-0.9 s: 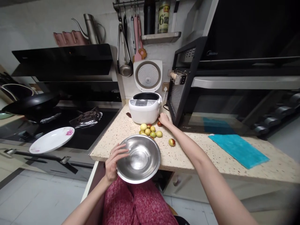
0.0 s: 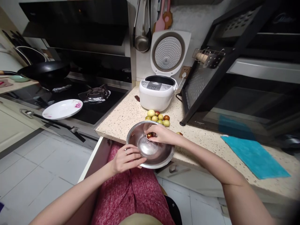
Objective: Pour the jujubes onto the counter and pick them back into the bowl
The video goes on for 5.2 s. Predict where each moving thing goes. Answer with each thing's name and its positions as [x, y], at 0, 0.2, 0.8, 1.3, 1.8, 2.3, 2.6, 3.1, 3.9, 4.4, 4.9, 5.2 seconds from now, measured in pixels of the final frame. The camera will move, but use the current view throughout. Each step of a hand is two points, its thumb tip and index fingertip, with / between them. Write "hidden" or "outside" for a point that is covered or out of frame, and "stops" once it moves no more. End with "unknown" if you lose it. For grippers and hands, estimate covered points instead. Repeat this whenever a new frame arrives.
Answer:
yellow jujube with red patch: [180, 134] [181, 135] [188, 138] [184, 136] [158, 138] [155, 142] stops
round reddish-brown jujube: [166, 117] [166, 117] [166, 117] [166, 117] [166, 117] [166, 117] [166, 117] [166, 117] [168, 117] [157, 117] [149, 136] [149, 146]
left hand: [142, 167]/[148, 162] [142, 167]/[147, 163] [139, 166]/[145, 164] [141, 166]/[145, 162] [140, 171]/[145, 158] [139, 168]/[144, 155] stops
right hand: [149, 138]/[144, 138] [155, 132]/[150, 128] [184, 138]/[181, 134] [183, 140]/[182, 135] [159, 143]/[156, 138] [154, 145]/[153, 144] [155, 139]/[154, 140] [172, 113]/[166, 112] [169, 119]/[166, 116] [161, 121]/[156, 115] [153, 142]/[149, 136] [152, 151]/[147, 149]

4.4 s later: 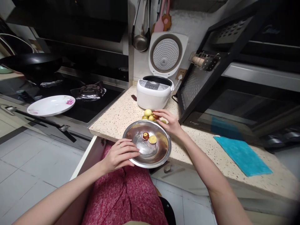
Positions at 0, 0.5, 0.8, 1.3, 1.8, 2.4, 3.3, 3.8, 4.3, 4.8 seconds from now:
round reddish-brown jujube: [156, 116] [148, 135] [146, 145] [145, 149] stops
plump green jujube: [163, 121] [163, 121] [163, 121] [163, 121] [162, 122] [160, 115] [138, 139] stops
right hand: [158, 120]/[153, 114] [150, 141]/[146, 135] [149, 150]/[144, 148] [154, 129]/[151, 127] [162, 122]/[162, 122] [159, 119]/[158, 113] [143, 141]/[134, 138] [164, 117]/[161, 117] [158, 125]/[154, 120] [159, 122]/[158, 117]

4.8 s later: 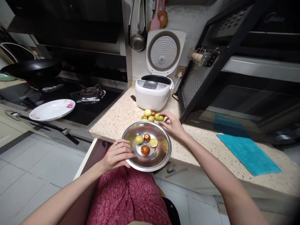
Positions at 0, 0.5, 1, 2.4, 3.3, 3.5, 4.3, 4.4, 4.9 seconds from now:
small green jujube: [159, 117] [153, 134] [152, 138] stops
half-red half-yellow jujube: [156, 117] [156, 117] [156, 117] [157, 118] [157, 119] [151, 134] [146, 144] stops
right hand: [159, 122]/[157, 117] [155, 137]/[147, 133] [155, 140]/[145, 137] [159, 122]/[157, 116] [157, 124]/[155, 117] [152, 140]/[149, 132] [153, 131]/[149, 130] [158, 122]/[154, 121] [155, 123]/[149, 117]

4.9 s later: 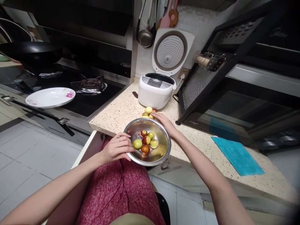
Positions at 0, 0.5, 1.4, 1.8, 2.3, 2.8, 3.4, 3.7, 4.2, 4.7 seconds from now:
yellow-green jujube: [151, 116] [154, 118] [137, 135] stops
oblong dark red jujube: [155, 111] [155, 111] [155, 111] [155, 111] [155, 111] [155, 113] [155, 114] [155, 114] [153, 123] [150, 130]
right hand: [156, 121]/[151, 114] [155, 122]/[151, 117] [140, 139]/[133, 134] [141, 131]/[136, 129] [160, 115]/[155, 109] [161, 117]/[155, 113] [156, 116]/[153, 114] [155, 116]/[152, 114] [154, 126]/[151, 122] [152, 131]/[147, 130]

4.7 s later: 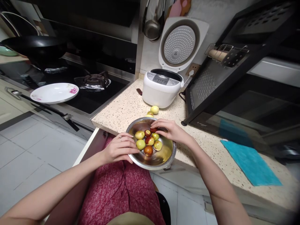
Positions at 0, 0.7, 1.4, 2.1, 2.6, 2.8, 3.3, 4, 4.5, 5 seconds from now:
yellow jujube with brown mottling: [150, 113] [150, 113] [152, 114] [158, 115] [163, 115] [159, 125] [160, 133] [158, 135] stops
right hand: [155, 132]/[150, 131] [166, 115]/[161, 113] [159, 116]/[152, 112] [159, 121]/[152, 117] [163, 120]/[159, 113] [161, 129]/[153, 123] [162, 135]/[155, 132] [159, 137]/[153, 136] [167, 119]/[164, 120] [162, 123]/[158, 120]

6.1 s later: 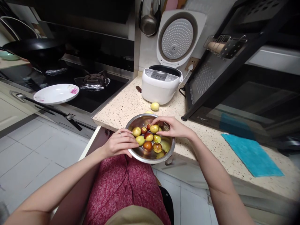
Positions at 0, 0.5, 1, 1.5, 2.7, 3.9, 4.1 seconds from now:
small yellow-green speckled jujube: [154, 129] [152, 132] [150, 132] [150, 133] [151, 132] [151, 132] hidden
large pale yellow jujube: [149, 112] [149, 112] [149, 112] [149, 112] [149, 112] [154, 120] [151, 128]
right hand: [157, 134]/[151, 126] [154, 138]/[147, 130] [154, 135]/[149, 131] [154, 132]/[149, 130] [153, 118]/[148, 110] [156, 127]/[150, 115] [154, 135]/[146, 122]

